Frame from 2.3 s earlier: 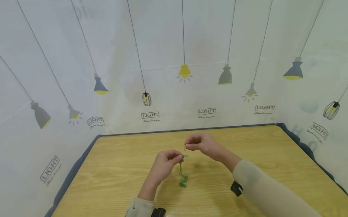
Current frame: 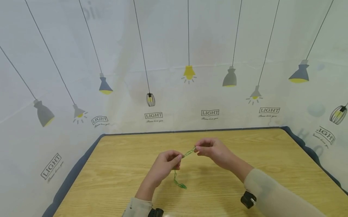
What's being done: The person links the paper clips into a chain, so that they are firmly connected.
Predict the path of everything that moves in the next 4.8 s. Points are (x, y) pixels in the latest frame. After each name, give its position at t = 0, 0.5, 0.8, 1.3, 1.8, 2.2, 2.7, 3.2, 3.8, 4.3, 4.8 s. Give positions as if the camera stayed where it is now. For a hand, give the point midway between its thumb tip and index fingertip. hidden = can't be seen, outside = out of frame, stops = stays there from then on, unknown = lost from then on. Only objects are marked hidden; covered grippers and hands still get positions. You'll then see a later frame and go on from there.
green paper clip chain: (177, 173) (180, 163) (187, 158) (197, 155) (200, 155) (200, 155) (199, 154) (199, 162) (201, 162) (200, 165) (198, 163)
single green paper clip: (194, 149) (206, 148) (214, 149) (227, 149) (232, 151) (233, 152) (233, 155) hidden hidden hidden hidden
left hand: (183, 154) (182, 156) (182, 156) (179, 156) (175, 156) (169, 154) (165, 150) (171, 147) (183, 142) (191, 146) (196, 146)
right hand: (195, 146) (206, 146) (214, 146) (225, 146) (229, 148) (232, 149) (230, 152) (228, 150) (220, 144) (210, 142) (204, 142)

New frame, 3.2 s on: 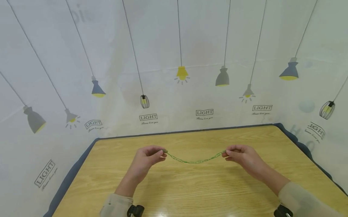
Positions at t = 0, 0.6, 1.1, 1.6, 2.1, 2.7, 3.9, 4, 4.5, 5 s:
left hand: (166, 149) (178, 143) (186, 146) (190, 147) (194, 149) (195, 150) (194, 151) (194, 151) (193, 151) (192, 148)
right hand: (223, 149) (214, 144) (205, 142) (199, 142) (195, 143) (195, 145) (195, 148) stops

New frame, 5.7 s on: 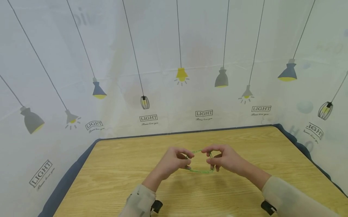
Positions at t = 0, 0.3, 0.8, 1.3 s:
green paper clip chain: (200, 163) (200, 167) (199, 182) (198, 178)
left hand: (192, 156) (193, 161) (192, 176) (191, 171)
right hand: (203, 154) (201, 159) (201, 176) (201, 170)

